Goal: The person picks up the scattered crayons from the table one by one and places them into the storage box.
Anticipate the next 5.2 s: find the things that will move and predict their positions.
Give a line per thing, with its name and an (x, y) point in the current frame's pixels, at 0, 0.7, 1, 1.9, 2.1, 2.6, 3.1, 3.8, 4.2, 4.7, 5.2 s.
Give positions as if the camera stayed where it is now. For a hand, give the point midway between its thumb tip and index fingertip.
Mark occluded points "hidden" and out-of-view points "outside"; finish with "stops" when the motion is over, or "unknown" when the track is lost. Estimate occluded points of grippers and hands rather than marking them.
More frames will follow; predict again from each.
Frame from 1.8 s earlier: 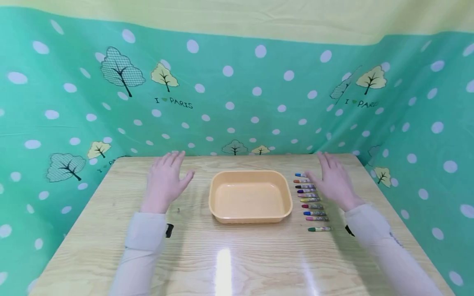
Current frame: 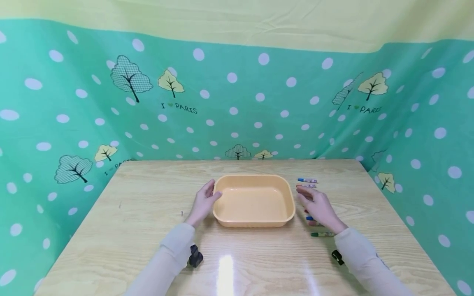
light blue crayon: (307, 180) (307, 180) (307, 180) (307, 180) (306, 179) (306, 179) (304, 172) (277, 173) (259, 179) (257, 182) (255, 191)
right hand: (297, 191) (304, 190) (315, 178) (308, 178) (306, 180) (306, 181) (302, 173) (277, 173) (257, 180) (254, 182) (251, 191)

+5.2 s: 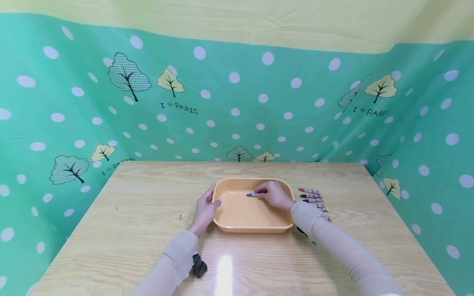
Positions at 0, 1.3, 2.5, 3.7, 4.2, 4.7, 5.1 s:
orange crayon: (308, 191) (308, 191) (307, 180) (257, 188) (256, 193) (257, 195) (257, 197)
right hand: (252, 194) (308, 185) (305, 181) (255, 189) (253, 194) (254, 195) (255, 190)

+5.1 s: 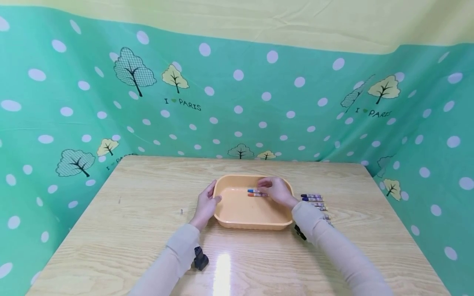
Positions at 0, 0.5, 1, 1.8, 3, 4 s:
black crayon: (311, 196) (311, 196) (311, 196) (311, 196) (310, 194) (304, 180)
right hand: (256, 187) (256, 185) (271, 179) (313, 190) (311, 193) (306, 181)

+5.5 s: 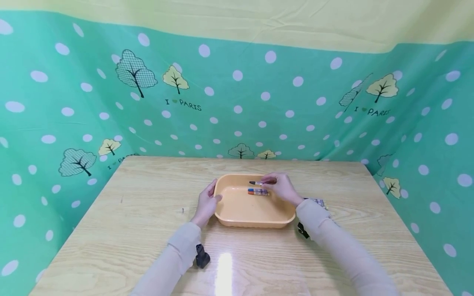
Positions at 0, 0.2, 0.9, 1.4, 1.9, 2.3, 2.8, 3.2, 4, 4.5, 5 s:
black crayon: (259, 183) (256, 186) (256, 194) (257, 203) stops
right hand: (259, 185) (257, 187) (256, 194) (255, 190) (257, 183) (277, 174) (305, 174) (312, 187) (311, 194) stops

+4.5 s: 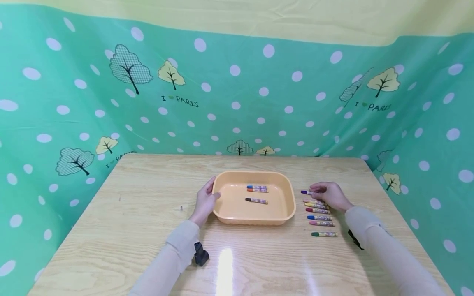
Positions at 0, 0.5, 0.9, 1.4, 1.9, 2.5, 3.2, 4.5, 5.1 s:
purple crayon: (310, 193) (309, 192) (310, 186) (297, 179) (282, 180) (267, 182) (256, 182) (256, 192) (256, 192)
right hand: (310, 193) (310, 192) (311, 186) (297, 178) (282, 179) (266, 182) (253, 182) (253, 187) (264, 176)

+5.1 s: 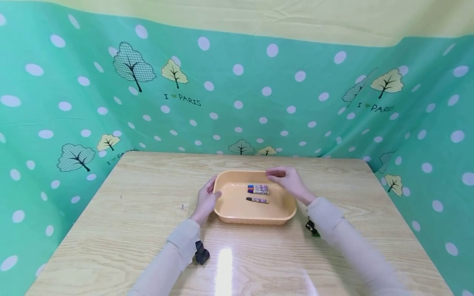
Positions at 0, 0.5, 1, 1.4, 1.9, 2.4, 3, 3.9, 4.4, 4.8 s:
pale pink crayon: (314, 202) (314, 202) (314, 202) (314, 202) (313, 200) (314, 200) (308, 179) (267, 185) (258, 188) (255, 191)
right hand: (265, 176) (303, 184) (316, 197) (316, 200) (314, 201) (315, 201) (310, 181) (269, 186) (259, 190) (255, 192)

